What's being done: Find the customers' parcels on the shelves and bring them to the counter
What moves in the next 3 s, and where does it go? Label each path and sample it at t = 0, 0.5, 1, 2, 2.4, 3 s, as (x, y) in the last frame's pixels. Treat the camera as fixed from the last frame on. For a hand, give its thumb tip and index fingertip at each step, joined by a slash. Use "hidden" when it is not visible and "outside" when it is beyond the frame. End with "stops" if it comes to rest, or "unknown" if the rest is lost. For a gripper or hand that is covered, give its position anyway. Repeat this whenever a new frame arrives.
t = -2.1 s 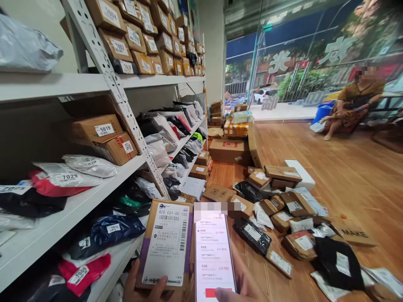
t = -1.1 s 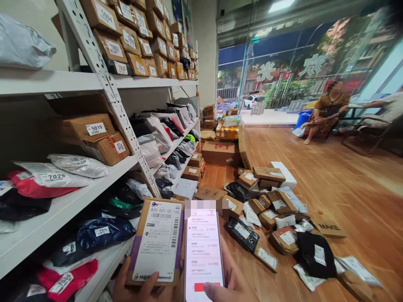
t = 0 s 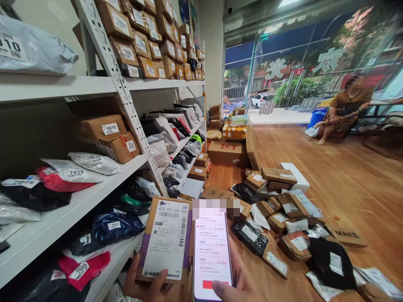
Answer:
left hand: (169, 251)/(167, 271) (168, 255)/(165, 269) (167, 248)/(166, 268) (169, 252)/(162, 265) (174, 245)/(167, 264) (171, 248)/(167, 268)
right hand: (216, 284)/(220, 231) (216, 279)/(218, 227) (213, 276)/(212, 225) (214, 274)/(210, 224) (215, 275)/(210, 223) (213, 277)/(212, 221)

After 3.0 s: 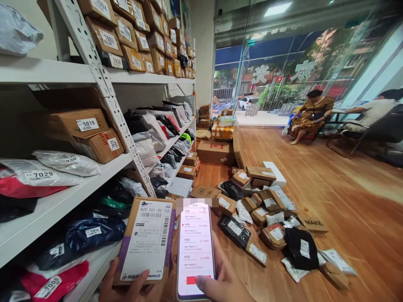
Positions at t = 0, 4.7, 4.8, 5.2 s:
smartphone: (196, 250) (73, 105) (76, 111) (76, 109)
small cardboard box with purple print (7011): (147, 240) (14, 160) (14, 162) (15, 159)
left hand: (156, 253)/(150, 275) outside outside/(1, 152) outside
right hand: (198, 281)/(199, 222) (79, 91)/(56, 98) (78, 96)/(61, 104) (76, 117)/(70, 115)

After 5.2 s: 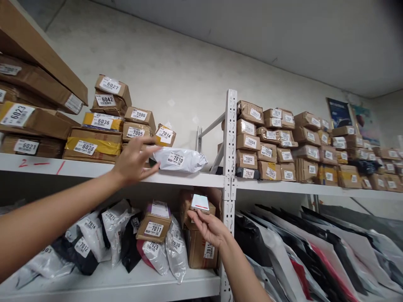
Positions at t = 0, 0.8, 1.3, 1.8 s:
light grey plastic mailer (7010): (179, 160) (182, 159) (194, 161) (191, 161)
small cardboard box with yellow tape (7014): (164, 136) (165, 132) (161, 124) (9, 55)
left hand: (160, 162)/(164, 149) (172, 132)/(168, 126) (158, 124)/(151, 112) (4, 56)/outside
right hand: (197, 209)/(194, 207) (192, 172)/(194, 151) (205, 173)/(206, 153) (202, 170)/(204, 152)

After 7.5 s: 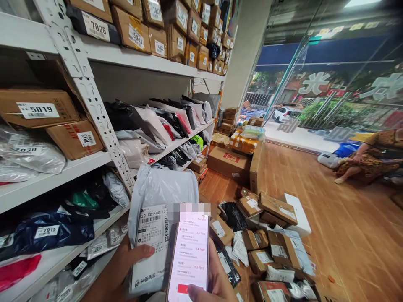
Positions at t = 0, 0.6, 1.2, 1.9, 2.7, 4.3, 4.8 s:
smartphone: (190, 257) (188, 251) (186, 247) (179, 245) (175, 242) (57, 164) outside
light grey plastic mailer (7010): (161, 224) (160, 220) (158, 217) (152, 216) (149, 215) hidden hidden
left hand: (154, 243)/(151, 232) (151, 240)/(148, 229) (149, 236)/(149, 225) (146, 232)/(148, 223) (143, 228)/(142, 215) unknown
right hand: (191, 289)/(203, 233) (186, 281)/(199, 230) (183, 274)/(197, 226) (175, 270)/(193, 225) (169, 272)/(184, 220) (6, 171)/(40, 159) outside

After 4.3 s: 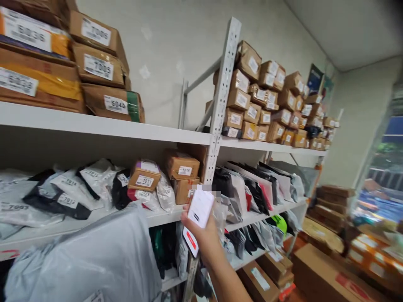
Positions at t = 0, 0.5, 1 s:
smartphone: (198, 221) (150, 160) (158, 180)
small cardboard box with purple print (7011): (145, 176) (149, 175) (151, 188)
right hand: (180, 217)/(186, 209) (133, 170)/(158, 164) (132, 201)/(158, 178)

